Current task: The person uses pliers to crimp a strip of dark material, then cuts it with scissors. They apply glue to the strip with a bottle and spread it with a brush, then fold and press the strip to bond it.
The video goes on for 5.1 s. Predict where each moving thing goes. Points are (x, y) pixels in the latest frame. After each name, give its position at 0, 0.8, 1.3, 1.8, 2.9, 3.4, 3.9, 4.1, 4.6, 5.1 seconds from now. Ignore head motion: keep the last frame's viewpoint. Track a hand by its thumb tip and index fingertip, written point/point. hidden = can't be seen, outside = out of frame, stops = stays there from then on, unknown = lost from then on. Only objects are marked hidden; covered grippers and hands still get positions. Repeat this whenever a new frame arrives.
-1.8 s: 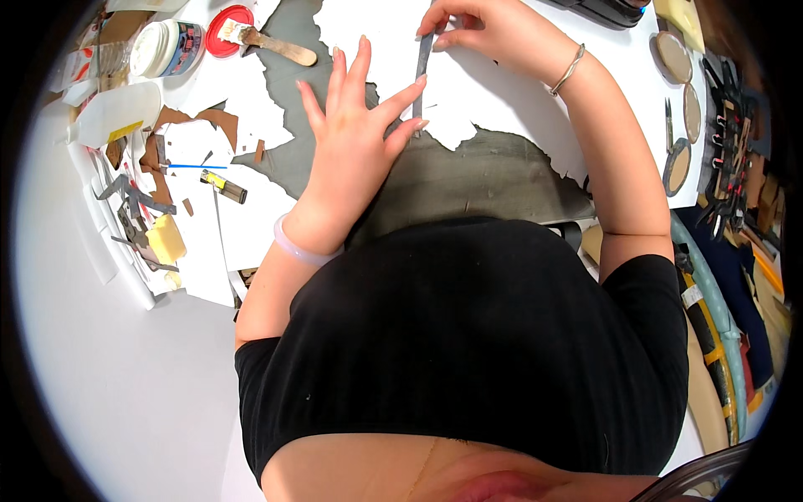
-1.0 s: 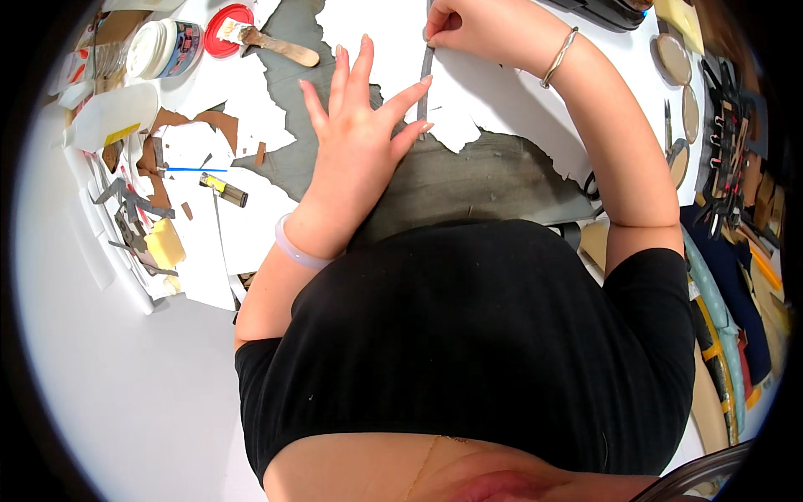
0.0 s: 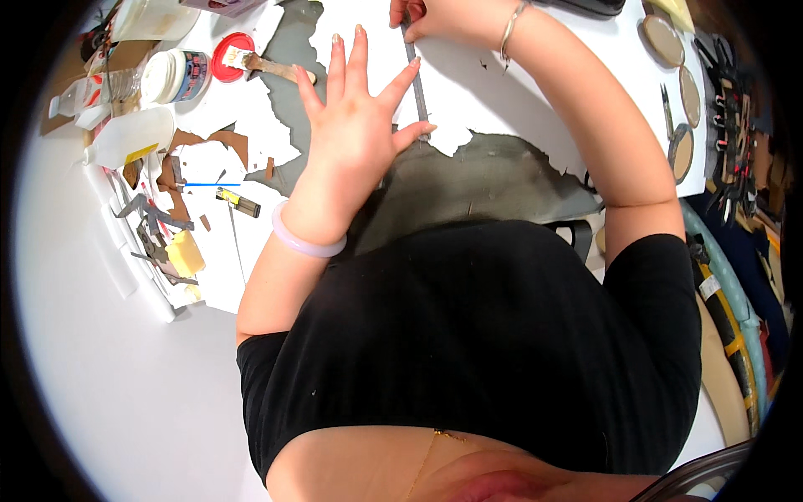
dark gray fabric strip: (417, 78) (368, 68) (367, 73) (375, 67) (376, 87) (380, 89) stops
yellow-handled mini iron: hidden hidden hidden hidden (455, 16) (449, 54) (444, 67) (447, 75) (452, 91) (461, 103)
left hand: (423, 122)/(417, 64) (403, 129)/(373, 76) (403, 126)/(372, 74) (402, 127)/(372, 74) (396, 128)/(360, 73) (393, 127)/(361, 74) (393, 130)/(362, 75) (394, 133)/(362, 74) (393, 149)/(360, 78) (397, 158)/(359, 75)
right hand: (411, 32)/(405, 21) outside unknown

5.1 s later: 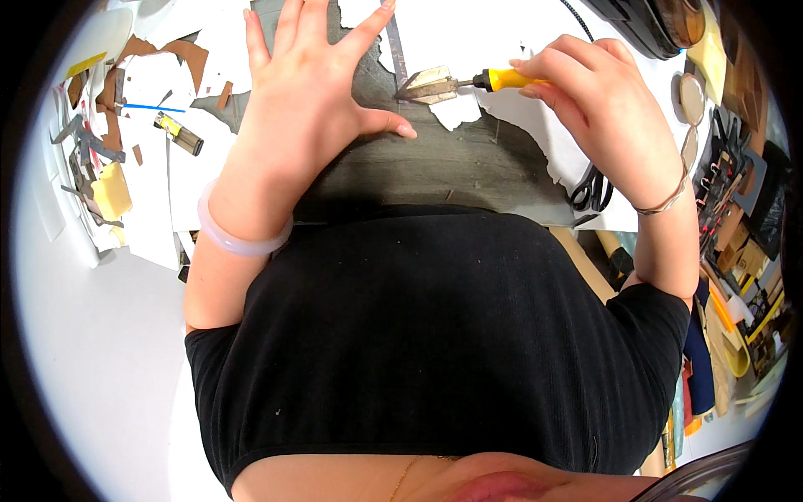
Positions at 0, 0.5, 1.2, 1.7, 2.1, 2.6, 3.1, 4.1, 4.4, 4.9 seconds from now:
dark gray fabric strip: (394, 35) (391, 28) (388, 19) (409, 33) (414, 42) (414, 52) (420, 58) stops
yellow-handled mini iron: (489, 79) (495, 25) (496, 87) hidden hidden hidden hidden hidden hidden hidden
right hand: (538, 89)/(534, 72) (546, 38)/(542, 23) (547, 92)/(547, 81) unknown

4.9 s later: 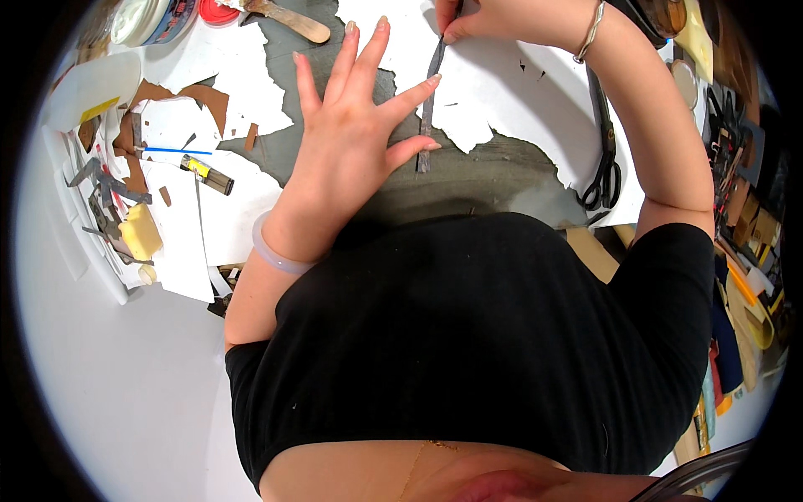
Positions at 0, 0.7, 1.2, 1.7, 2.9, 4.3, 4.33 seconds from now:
left hand: (423, 140)/(437, 84) (421, 136)/(442, 68) (425, 136)/(449, 63) (421, 133)/(463, 61) (434, 131)/(465, 45) (435, 109)/(440, 39) (436, 109)/(442, 39)
right hand: (462, 30)/(459, 24) (461, 24)/(458, 18) (462, 14)/(467, 8) (465, 21)/(465, 14) (464, 119)/(449, 91) (467, 164)/(456, 140) (470, 165)/(460, 142)

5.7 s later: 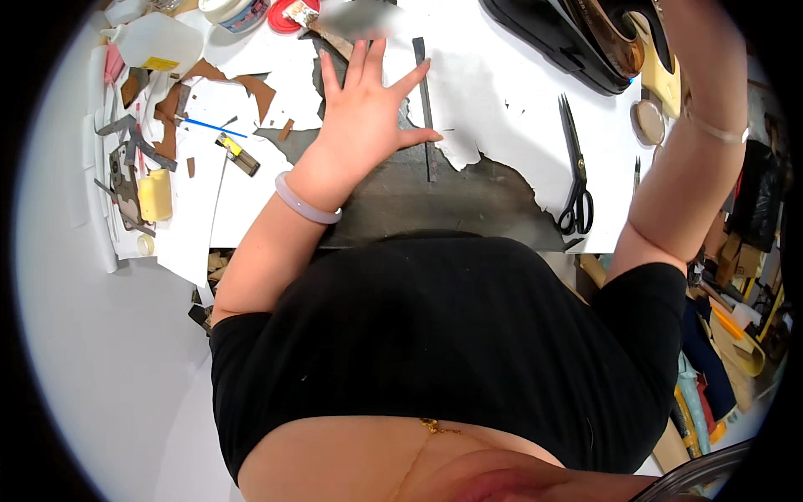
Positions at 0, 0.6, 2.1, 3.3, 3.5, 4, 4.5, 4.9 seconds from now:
yellow-handled mini iron: hidden (505, 69) (484, 84) (482, 107) (483, 109) (481, 100) (484, 100) (564, 7)
right hand: outside (555, 70)/(548, 57) (527, 92)/(520, 75) (529, 113)/(520, 94) (528, 114)/(522, 98) (528, 104)/(517, 87) (531, 105)/(522, 90) (623, 29)/(615, 12)

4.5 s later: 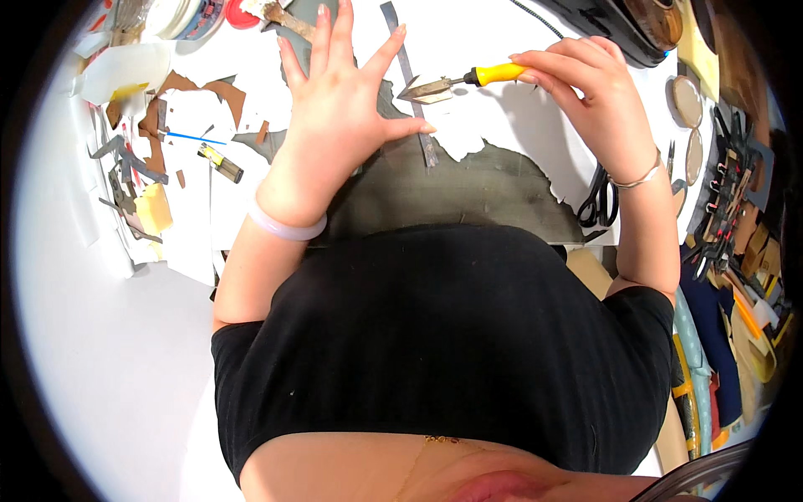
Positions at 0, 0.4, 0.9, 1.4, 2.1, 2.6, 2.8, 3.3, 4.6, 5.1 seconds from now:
dark gray fabric strip: (409, 82) (420, 83) (429, 104) (432, 111) (423, 130) (424, 131) (423, 129) (424, 128) (432, 124) (431, 125)
yellow-handled mini iron: (478, 75) outside outside hidden hidden hidden hidden hidden hidden hidden
left hand: (420, 119)/(408, 30) (431, 126)/(414, 30) (425, 138)/(428, 73) (426, 143)/(439, 90) (417, 145)/(435, 109) (413, 151)/(435, 109) (412, 151)/(439, 103) (409, 150)/(444, 95) (422, 143)/(440, 56) (424, 142)/(441, 50)
right hand: (538, 78)/(524, 60) outside unknown

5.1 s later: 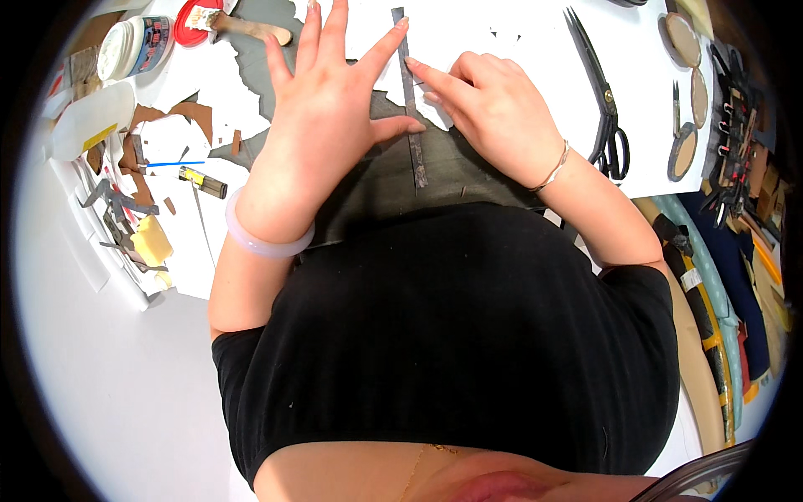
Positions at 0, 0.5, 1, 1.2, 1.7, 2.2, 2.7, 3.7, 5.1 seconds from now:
dark gray fabric strip: (409, 98) (409, 97) (413, 96) (408, 94) (402, 96) (398, 95) (401, 82) stops
yellow-handled mini iron: hidden hidden hidden hidden outside outside outside (463, 3) (500, 13)
left hand: (405, 118)/(401, 16) (406, 113)/(417, 18) (414, 118)/(401, 19) (412, 119)/(393, 13) (404, 116)/(378, 17) (403, 112)/(370, 16) (406, 97)/outside (404, 102)/(353, 6) (406, 102)/outside

